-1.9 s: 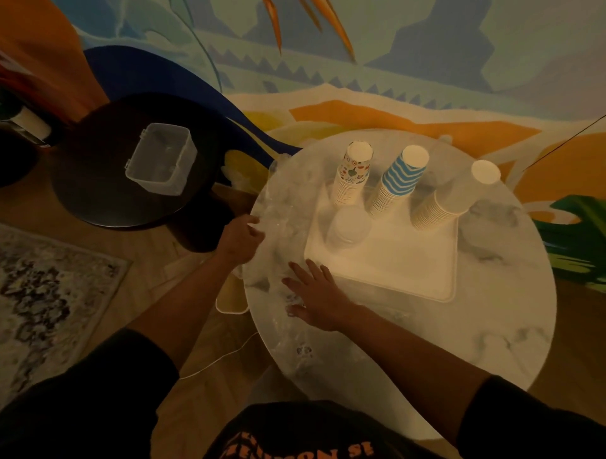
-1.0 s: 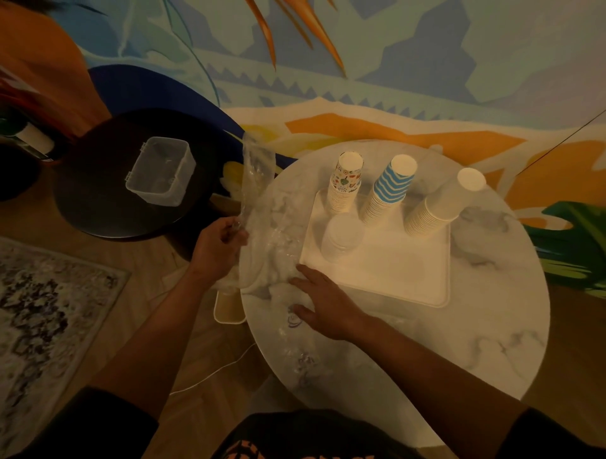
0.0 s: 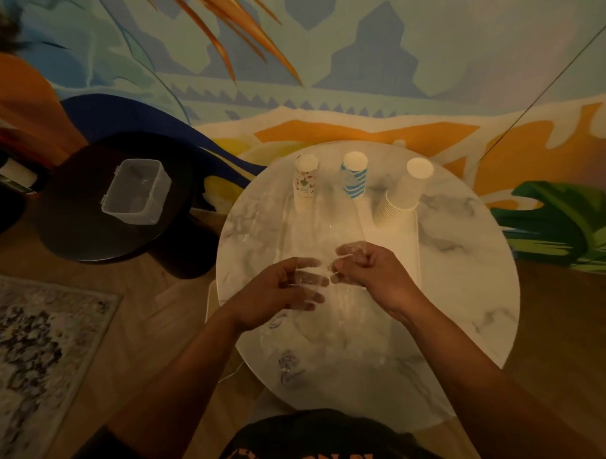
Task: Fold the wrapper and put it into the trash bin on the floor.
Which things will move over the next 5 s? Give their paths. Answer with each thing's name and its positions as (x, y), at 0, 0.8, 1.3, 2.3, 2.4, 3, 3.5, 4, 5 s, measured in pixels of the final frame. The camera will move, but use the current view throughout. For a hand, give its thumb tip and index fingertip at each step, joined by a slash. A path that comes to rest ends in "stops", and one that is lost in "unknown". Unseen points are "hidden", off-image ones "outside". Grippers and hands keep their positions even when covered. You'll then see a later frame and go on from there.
long clear plastic wrapper: (327, 260) (365, 271) (378, 267) (385, 254) (384, 252) (376, 242) (377, 259) (374, 261) (377, 272)
left hand: (311, 291)/(320, 266) (356, 259)/(360, 267) (359, 256)/(366, 254) (374, 223)/(379, 221) (365, 210)/(373, 220) (353, 198)/(367, 211) (357, 261)/(361, 232) (355, 267)/(359, 249) (362, 279)/(365, 261)
right hand: (337, 267)/(336, 254) (394, 276)/(381, 272) (401, 276)/(388, 262) (400, 242)/(407, 253) (408, 233)/(408, 251) (409, 228)/(392, 235) (404, 251)/(408, 246) (395, 269)/(393, 253) (384, 283)/(380, 266)

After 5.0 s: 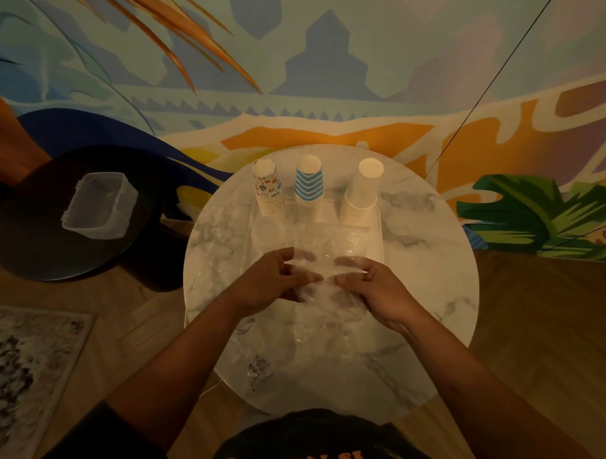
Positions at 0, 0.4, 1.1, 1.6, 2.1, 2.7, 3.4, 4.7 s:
long clear plastic wrapper: (329, 270) (328, 265) (320, 282) (322, 286) (320, 307) (326, 332) stops
clear wrapper with blue print: (251, 341) (251, 341) (251, 341) (251, 341) (251, 341) (251, 341) (251, 341) (235, 335)
left hand: (313, 278)/(317, 260) (305, 274)/(315, 255) (288, 271)/(312, 253) (313, 276)/(294, 254) (305, 297)/(300, 281) (321, 345)/(312, 319) (320, 364)/(309, 325) (247, 315)/(230, 312)
right hand: (337, 280)/(334, 264) (354, 256)/(339, 245) (330, 292)/(328, 264) (334, 274)/(339, 264) (334, 298)/(341, 289) (337, 328)/(342, 324) (333, 358)/(334, 324) (314, 352)/(313, 341)

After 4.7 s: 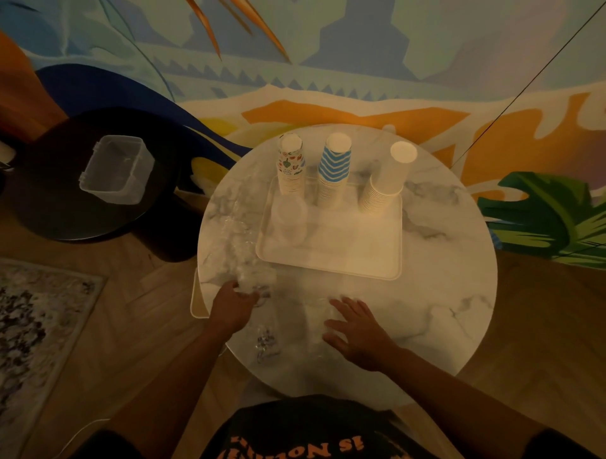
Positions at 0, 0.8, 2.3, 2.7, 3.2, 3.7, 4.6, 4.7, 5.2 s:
clear wrapper with blue print: (262, 310) (322, 306) (386, 295) (379, 264) (386, 248) (380, 231) (373, 210) (372, 208) (378, 190)
left hand: (261, 292)/(243, 287) (302, 289)/(297, 274) (343, 280)/(346, 244) (309, 256)/(305, 250) (299, 222)/(289, 216) (278, 240)/(287, 227) (247, 162)/(254, 176) (243, 160)/(251, 173) (266, 185)/(276, 190)
right hand: (326, 334)/(324, 323) (331, 330)/(329, 313) (380, 273)/(387, 278) (416, 245)/(414, 248) (452, 220)/(442, 225) (470, 207)/(462, 213) (465, 204)/(456, 209) (465, 207)/(457, 212) (470, 204)/(459, 208)

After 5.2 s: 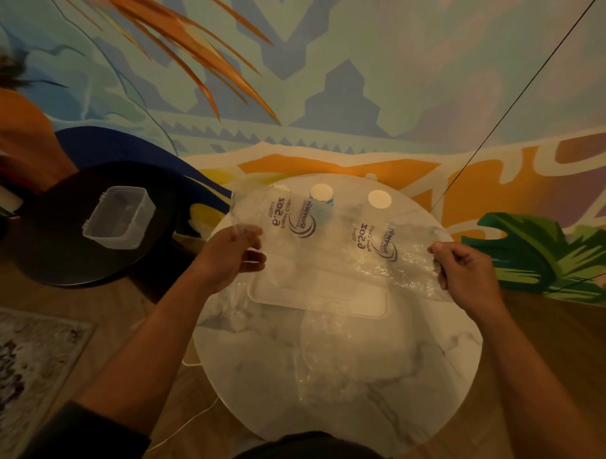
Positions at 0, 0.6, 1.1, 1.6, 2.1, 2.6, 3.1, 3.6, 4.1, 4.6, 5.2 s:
clear wrapper with blue print: (336, 238) (332, 239) (333, 276) (341, 277) (331, 275) (330, 246) (329, 265) (318, 269) (322, 248) (315, 256) (329, 281)
left hand: (256, 231)/(264, 235) (237, 201)/(246, 211) (288, 175)/(291, 194) (316, 280)/(299, 223) (291, 253)/(304, 237) (298, 248)/(304, 239) (283, 236)/(303, 244) (294, 238)/(293, 216) (301, 251)/(306, 244) (298, 226)/(306, 228) (320, 248)/(321, 249)
right hand: (436, 245)/(428, 249) (424, 272)/(417, 276) (324, 291)/(313, 280) (336, 258)/(329, 256) (348, 264)/(340, 237) (350, 255)/(342, 243) (351, 263)/(340, 262) (330, 251)/(335, 230) (331, 260)/(333, 239) (327, 258)/(324, 243) (345, 219)/(340, 229)

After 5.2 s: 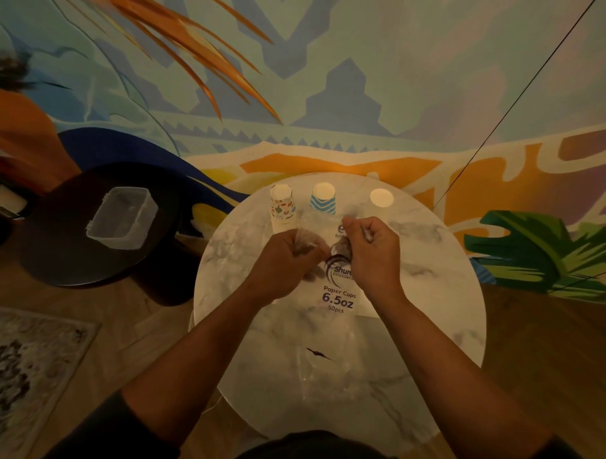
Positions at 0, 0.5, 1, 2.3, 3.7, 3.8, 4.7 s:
clear wrapper with blue print: (331, 279) (332, 258) (328, 273) (329, 280) (326, 332) (327, 335) (327, 350)
left hand: (323, 246)/(324, 247) (314, 252)/(315, 252) (293, 259)/(310, 246) (319, 279)/(311, 254) (322, 334)/(312, 306) (323, 351)/(318, 323) (311, 375)/(304, 334)
right hand: (347, 217)/(343, 227) (325, 252)/(336, 250) (346, 274)/(332, 260) (341, 273)/(344, 260) (333, 326)/(345, 314) (331, 330)/(341, 317) (334, 363)/(340, 331)

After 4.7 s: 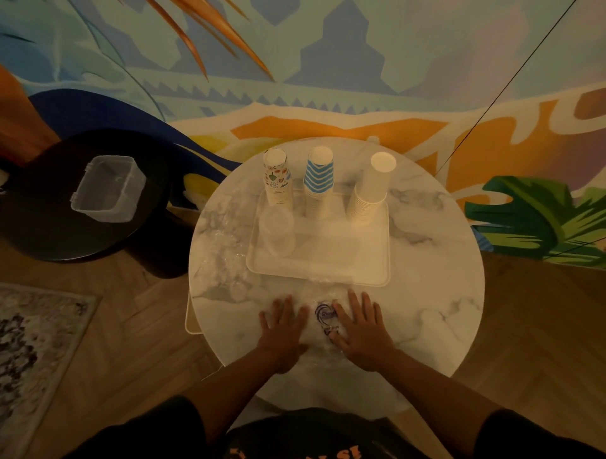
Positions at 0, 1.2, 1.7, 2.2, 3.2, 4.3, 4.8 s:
crinkled clear plastic wrapper: (222, 235) (218, 232) (216, 203) (273, 223) (312, 234) (315, 237) (322, 271)
left hand: (309, 343)/(302, 304) (202, 251)/(206, 242) (197, 226)/(203, 187) (267, 229)/(265, 210) (281, 219)/(295, 208) (288, 235)/(298, 225) (274, 234)/(297, 232)
right hand: (332, 332)/(338, 300) (324, 273)/(318, 265) (292, 230)/(283, 227) (297, 232)/(295, 226) (334, 211)/(337, 210) (331, 245)/(326, 231) (346, 250)/(327, 241)

